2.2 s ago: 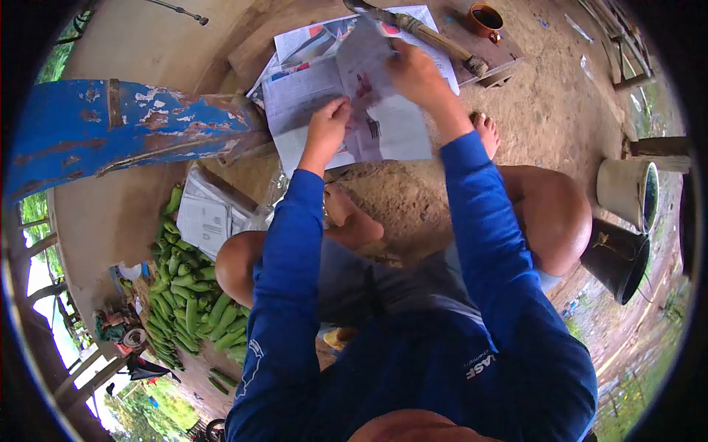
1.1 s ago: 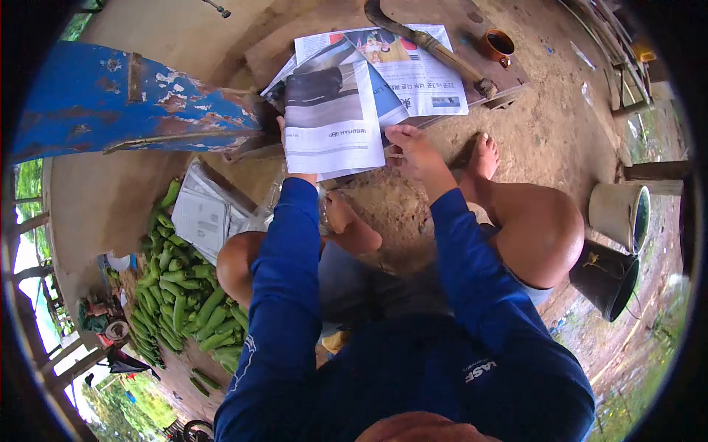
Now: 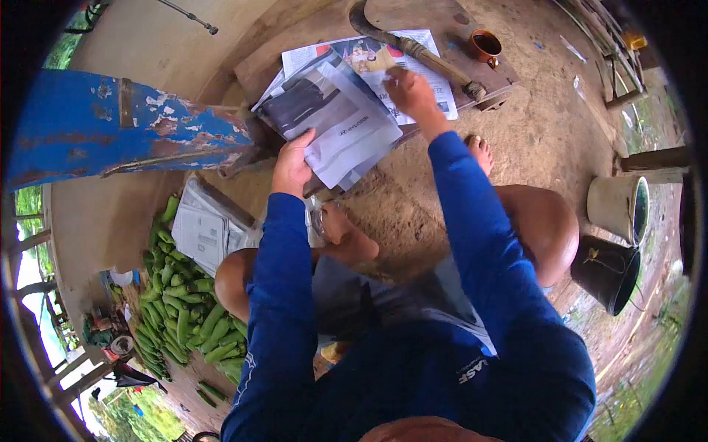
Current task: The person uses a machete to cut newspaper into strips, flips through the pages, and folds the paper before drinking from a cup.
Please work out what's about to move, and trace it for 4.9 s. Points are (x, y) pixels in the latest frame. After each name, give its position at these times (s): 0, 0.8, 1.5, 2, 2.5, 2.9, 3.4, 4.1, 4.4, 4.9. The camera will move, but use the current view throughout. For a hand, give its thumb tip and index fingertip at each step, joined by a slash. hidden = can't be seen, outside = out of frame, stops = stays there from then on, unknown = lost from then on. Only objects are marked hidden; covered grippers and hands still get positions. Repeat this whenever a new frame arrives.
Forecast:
curved machete with wooden handle: (409, 46) (421, 36) (451, 155) (449, 136) (455, 136) (453, 139) (449, 143) (446, 143) (463, 130) (463, 145)
newspaper sheet with dark car advert: (330, 119) (334, 115) (329, 108) (329, 118) (323, 110) (321, 117) (312, 121) (322, 122) (326, 125) (336, 125)
folded newspaper with blue picture and flag photo: (360, 166) (334, 164) (349, 158) (341, 68) (342, 70) (342, 73) (338, 75) (341, 75) (344, 75) (360, 79)
left hand: (310, 127)/(315, 125) (320, 112)/(327, 112) (321, 113)/(325, 110) (320, 113)/(314, 92) (386, 115)/(387, 112) (387, 121)/(384, 117) (403, 123)/(389, 122) (380, 112)/(357, 88) (384, 115)/(359, 88) (395, 136)/(375, 99)
right hand: (384, 83)/(389, 76) (427, 50)/(422, 39) (467, 164)/(457, 149) (466, 145)/(455, 133) (469, 141)/(456, 130) (465, 147)/(453, 132) (461, 154)/(450, 137) (457, 156)/(449, 139) (473, 140)/(462, 126) (475, 157)/(468, 142)

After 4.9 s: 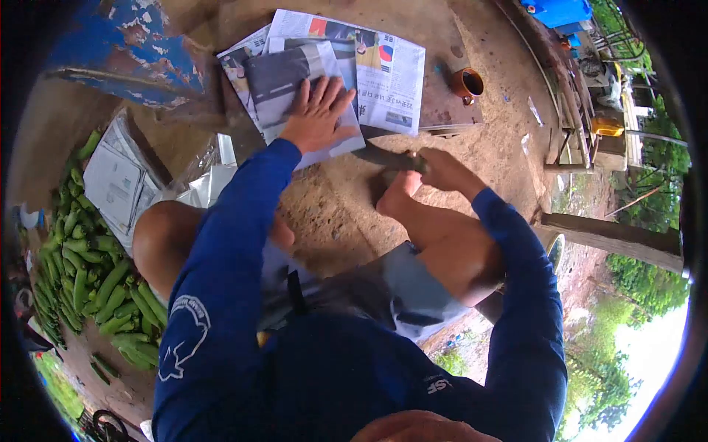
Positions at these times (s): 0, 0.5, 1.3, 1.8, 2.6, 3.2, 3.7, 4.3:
curved machete with wooden handle: (415, 162) (426, 155) (423, 142) (434, 134) (427, 119) (431, 112) (396, 81) (400, 86)
newspaper sheet with dark car advert: (301, 102) (312, 109) (320, 112) (326, 114) (326, 116) (326, 116) (323, 113) (216, 70)
folded newspaper with blue picture and flag photo: (343, 66) (351, 70) (321, 49) stops
left hand: (355, 133)/(352, 92) (340, 118)/(325, 84) (349, 133)/(343, 93) (350, 137)/(347, 97) (350, 144)/(352, 103) (344, 148)/(348, 102) (313, 164)/(337, 142) (151, 83)/(149, 82)
right hand: (423, 177)/(421, 162) (432, 166)/(427, 150) (432, 152)/(427, 135) (441, 145)/(437, 126) (434, 132)/(432, 113) (428, 125)/(437, 110) (399, 87)/(402, 84) (402, 107)/(408, 79)

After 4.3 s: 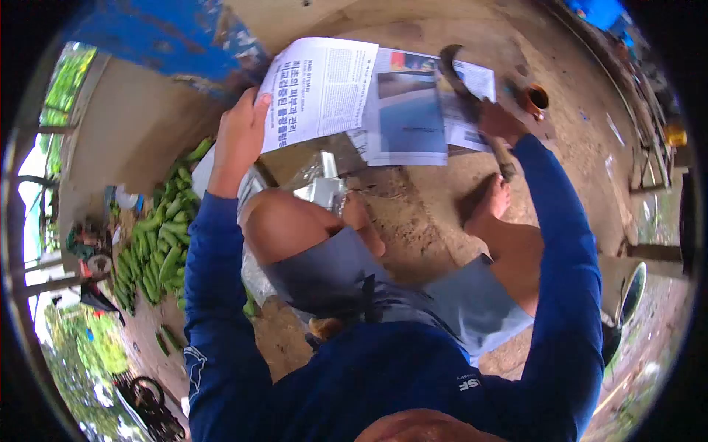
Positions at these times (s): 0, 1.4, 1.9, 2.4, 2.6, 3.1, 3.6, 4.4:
curved machete with wooden handle: (476, 108) (482, 108) (461, 92) stops
newspaper sheet with dark car advert: (315, 94) (212, 188) stops
folded newspaper with blue picture and flag photo: (407, 116) (407, 116) (407, 116) (407, 115) (400, 101) (405, 129) (422, 90) (416, 94)
left hand: (267, 95)/(264, 96) (239, 219)/(238, 214) (224, 131)/(232, 118) (324, 88)/(328, 85) (342, 108)/(340, 108) (388, 135)/(393, 135) (429, 145)/(412, 110) (376, 108)/(392, 102)
right hand: (479, 128)/(482, 101) (493, 126)/(490, 112) (438, 120)/(430, 101) (401, 159)/(397, 152) (414, 138)/(409, 126) (414, 178)/(407, 165) (410, 125)/(412, 131) (461, 87)/(445, 80)

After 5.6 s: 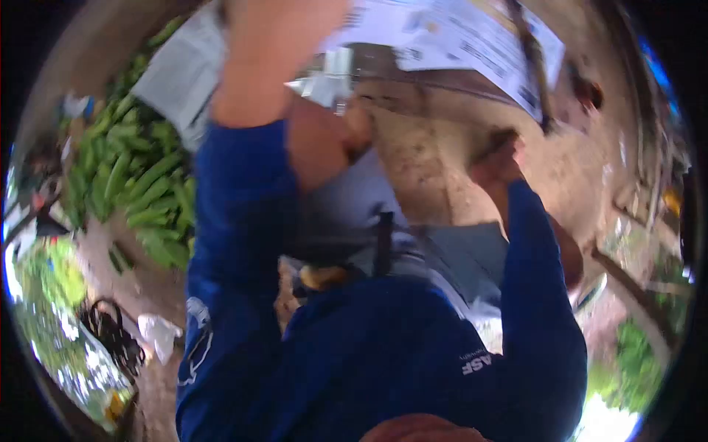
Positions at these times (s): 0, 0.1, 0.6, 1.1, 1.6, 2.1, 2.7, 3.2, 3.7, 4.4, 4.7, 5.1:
folded newspaper with blue picture and flag photo: (371, 20) outside (586, 15) hidden outside outside (470, 1) stops
crumpled clear plastic bag: hidden (219, 165) (219, 165) (219, 165) hidden hidden hidden (246, 154) (242, 152) (242, 151) (250, 145) (250, 145)
pack of clear plastic sleeves: (330, 80) (330, 80) (330, 80) (330, 80) (330, 80) (330, 80) (330, 80) (330, 80) (330, 80) (330, 80) (309, 125) (313, 115)
left hand: outside outside (555, 37)/(534, 31) (559, 46)/(546, 35) outside outside outside (265, 174)/(245, 154) (216, 150)/(215, 150) (251, 172)/(253, 162) (302, 215)/(304, 209) (211, 109)/(207, 102)
right hand: (491, 159)/(499, 144) (481, 154)/(489, 137) (471, 162)/(490, 132) (472, 153)/(492, 129) (511, 138)/(517, 135) (516, 143)/(520, 142) (497, 150)/(515, 136) (487, 150)/(511, 137) (480, 159)/(513, 137) (468, 149)/(507, 143) (461, 144)/(500, 140) (469, 138)/(467, 137)

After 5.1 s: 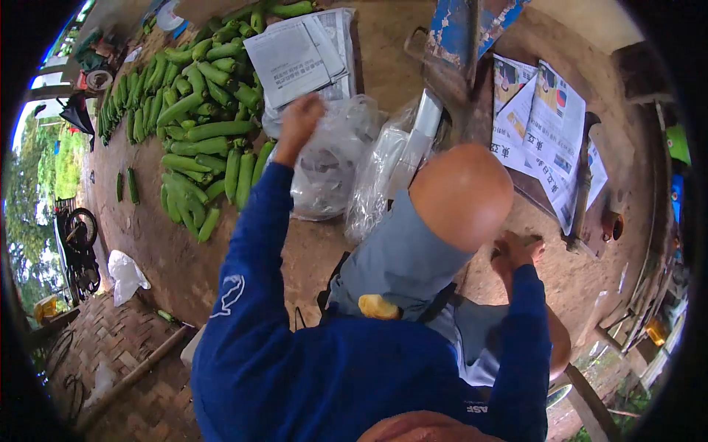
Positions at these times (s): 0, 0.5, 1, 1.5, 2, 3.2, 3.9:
newspaper sheet with dark car advert: (285, 63) (285, 63) (302, 54) (305, 47) (296, 58) (604, 327) (550, 279)
stack of cut newspaper sheets: (327, 53) (327, 53) (332, 51) (340, 47) (331, 44) (601, 333) (546, 277)
left hand: (320, 107)/(316, 98) (288, 71)/(278, 78) (303, 71)/(284, 79) (302, 60)/(304, 68) (287, 71)/(287, 69) (500, 192)/(520, 177) (493, 184)/(502, 166)
right hand: (508, 233)/(505, 231) (550, 291)/(557, 279) (564, 273)/(569, 267) (567, 271)/(572, 264) (567, 264)/(572, 254) (617, 363)/(627, 352) (498, 343)/(505, 345)

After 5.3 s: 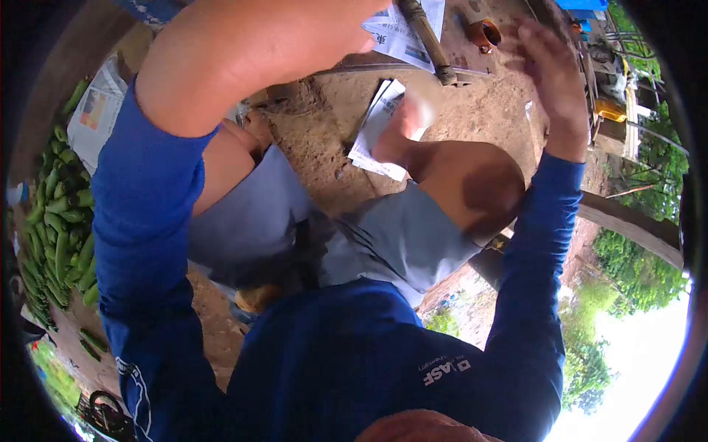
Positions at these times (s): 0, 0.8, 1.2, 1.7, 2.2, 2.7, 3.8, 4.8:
folded newspaper with blue picture and flag photo: outside outside outside outside outside (370, 11) outside outside
left hand: (365, 40)/(332, 29) (317, 26)/(333, 3) (300, 1)/outside outside outside outside outside outside
right hand: (526, 30)/(513, 16) (457, 18)/(450, 13) (432, 26)/(434, 15) (289, 12)/outside outside outside outside outside

